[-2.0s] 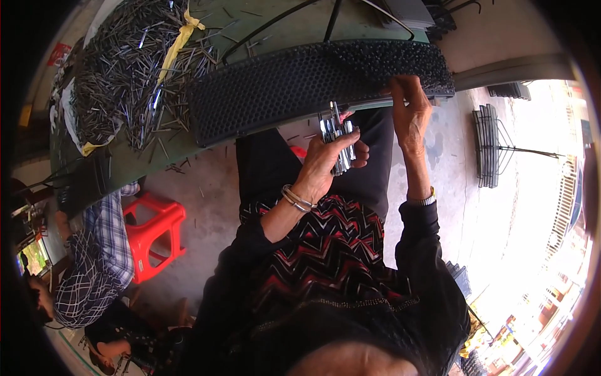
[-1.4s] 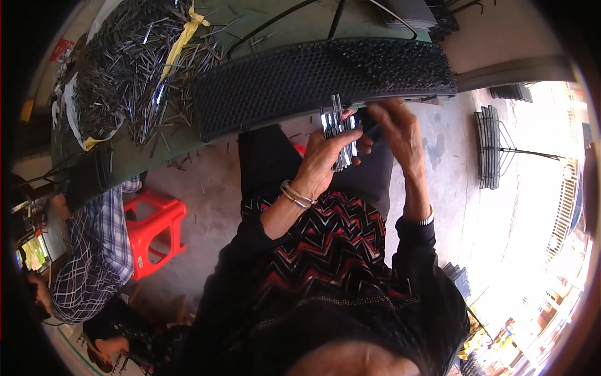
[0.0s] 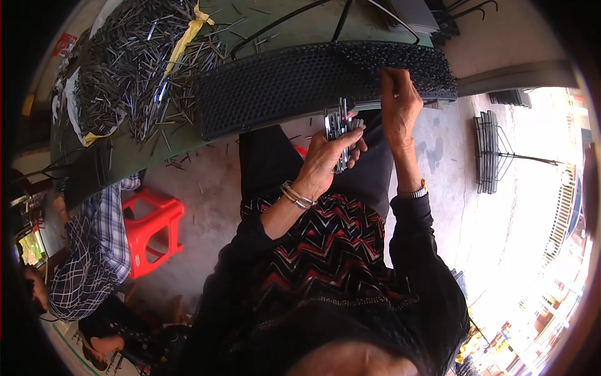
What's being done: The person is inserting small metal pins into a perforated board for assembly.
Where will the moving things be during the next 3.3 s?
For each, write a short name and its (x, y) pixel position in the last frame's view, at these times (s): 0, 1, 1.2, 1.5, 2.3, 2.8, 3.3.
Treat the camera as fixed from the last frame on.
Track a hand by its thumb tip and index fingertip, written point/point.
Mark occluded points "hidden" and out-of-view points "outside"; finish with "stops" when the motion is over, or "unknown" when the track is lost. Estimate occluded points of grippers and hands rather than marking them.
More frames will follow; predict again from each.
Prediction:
left hand: (362, 130)/(361, 127) (362, 132)/(361, 127) (360, 130)/(361, 126) (358, 130)/(358, 125) (360, 135)/(355, 120) (352, 122)/(352, 118) (358, 127)/(356, 131)
right hand: (385, 74)/(387, 71) (363, 123)/(363, 123) (365, 121)/(364, 122) (363, 122)/(362, 122) (365, 126)/(364, 126) (395, 96)/(393, 95) (396, 79)/(396, 76)

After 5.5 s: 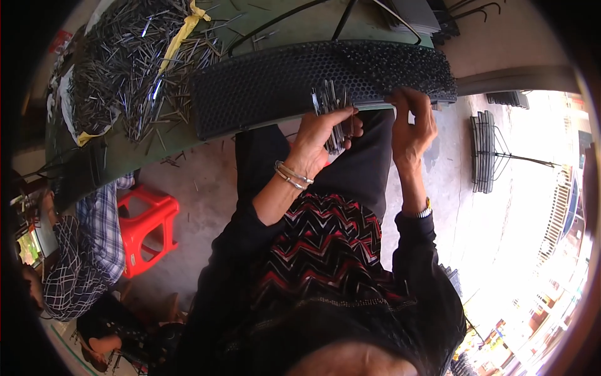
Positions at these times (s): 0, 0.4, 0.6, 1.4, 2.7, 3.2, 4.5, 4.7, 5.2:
bundle of small metal pins: (332, 116) (331, 125) (331, 126) (333, 129) (337, 134) (330, 132) (319, 121) (326, 124) (325, 124)
left hand: (350, 107)/(354, 112) (353, 116)/(356, 121) (352, 118)/(355, 122) (354, 124)/(357, 128) (360, 127)/(360, 131) (354, 126)/(356, 131) (341, 112)/(346, 116) (346, 113)/(351, 119) (344, 111)/(350, 118)
right hand: (396, 99)/(397, 93) (388, 82)/(389, 78) (381, 80)/(382, 75) (364, 118)/(363, 120) (380, 96)/(382, 93) (360, 114)/(358, 115) (369, 59)/(366, 56) (364, 46)/(365, 41) (354, 48)/(354, 45)

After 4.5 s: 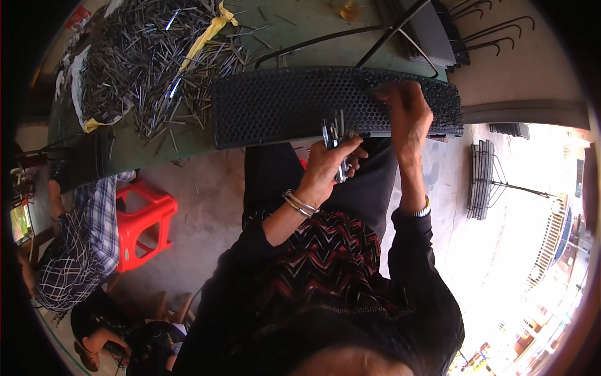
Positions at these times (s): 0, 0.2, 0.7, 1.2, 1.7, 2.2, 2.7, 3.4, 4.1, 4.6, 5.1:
bundle of small metal pins: (336, 145) (343, 148) (342, 148) (344, 151) (345, 157) (340, 157) (338, 155) (343, 155) (342, 155) (343, 158) (349, 158)
left hand: (359, 139)/(362, 142) (363, 141)/(366, 145) (362, 138)/(366, 145) (367, 139)/(370, 150) (366, 140)/(371, 152) (360, 139)/(366, 149) (358, 137)/(366, 150) (364, 138)/(370, 151) (365, 143)/(371, 148) (367, 146)/(372, 153) (374, 147)/(378, 156)
right hand: (391, 90)/(389, 87) (388, 77)/(389, 72) (377, 77)/(377, 74) (369, 83)/(369, 74) (369, 120)/(363, 118) (368, 115)/(360, 112) (399, 91)/(395, 88) (390, 85)/(389, 79) (378, 85)/(377, 78) (369, 115)/(368, 103) (392, 91)/(395, 88)

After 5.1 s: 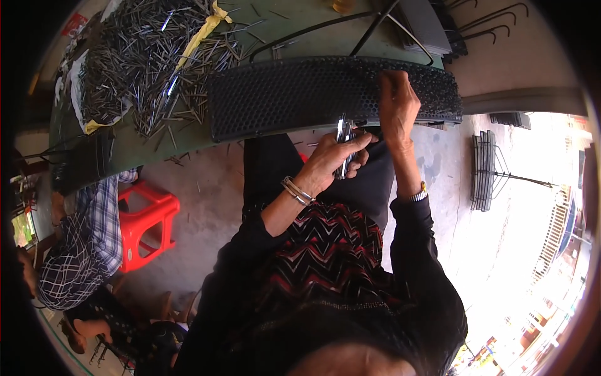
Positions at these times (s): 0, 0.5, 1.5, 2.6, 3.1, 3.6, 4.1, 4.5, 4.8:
left hand: (368, 133)/(373, 143) (370, 139)/(374, 148) (375, 142)/(374, 147) (375, 139)/(375, 140) (377, 149)/(371, 149) (368, 141)/(366, 146) (357, 125)/(364, 127) (355, 127)/(361, 132) (357, 130)/(362, 135)
right hand: (383, 77)/(386, 74) (372, 84)/(374, 76) (380, 86)/(381, 84) (392, 91)/(393, 88) (365, 121)/(362, 113) (395, 104)/(393, 104) (399, 95)/(399, 94) (385, 94)/(386, 92) (385, 99)/(386, 93)

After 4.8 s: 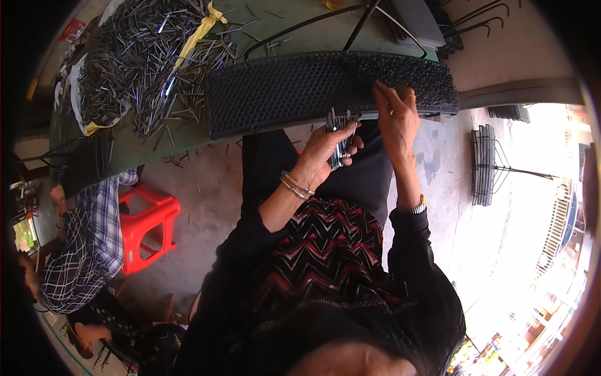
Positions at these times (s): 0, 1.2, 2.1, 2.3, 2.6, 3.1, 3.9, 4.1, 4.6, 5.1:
bundle of small metal pins: (338, 139) (341, 140) (333, 140) (335, 140) (336, 142) (326, 138) (324, 130) (327, 132) (329, 128) (323, 128)
left hand: (353, 123)/(359, 129) (359, 128)/(360, 130) (347, 122)/(354, 123) (350, 124)/(357, 125) (354, 128)/(358, 131) (340, 120)/(346, 122) (343, 115)/(347, 121) stops
right hand: (381, 93)/(382, 87) (384, 97)/(385, 93) (398, 101)/(399, 98) (386, 105)/(387, 101) (365, 125)/(364, 124) (373, 68)/(374, 66) (345, 96)/(345, 95) (368, 76)/(370, 76) (349, 66)/(354, 61) (351, 104)/(347, 104)

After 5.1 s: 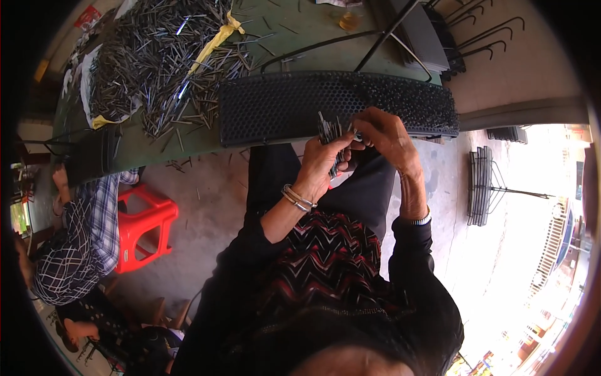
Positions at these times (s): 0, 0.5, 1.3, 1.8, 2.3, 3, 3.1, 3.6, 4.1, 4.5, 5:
left hand: (352, 134)/(352, 138) (344, 130)/(348, 136) (344, 139)/(355, 139) (343, 137)/(350, 142) (340, 136)/(344, 142) (348, 139)/(351, 142) (347, 137)/(351, 139) (349, 141)/(357, 139) (354, 142)/(362, 146) (354, 142)/(360, 148) (349, 137)/(355, 141)
right hand: (359, 124)/(356, 124) (372, 109)/(369, 109) (379, 89)/(380, 88) (371, 88)/(372, 85) (350, 118)/(350, 116) (367, 124)/(363, 123) (382, 111)/(380, 110) (385, 97)/(386, 96) (374, 98)/(374, 94) (366, 138)/(364, 138) (391, 102)/(393, 102)

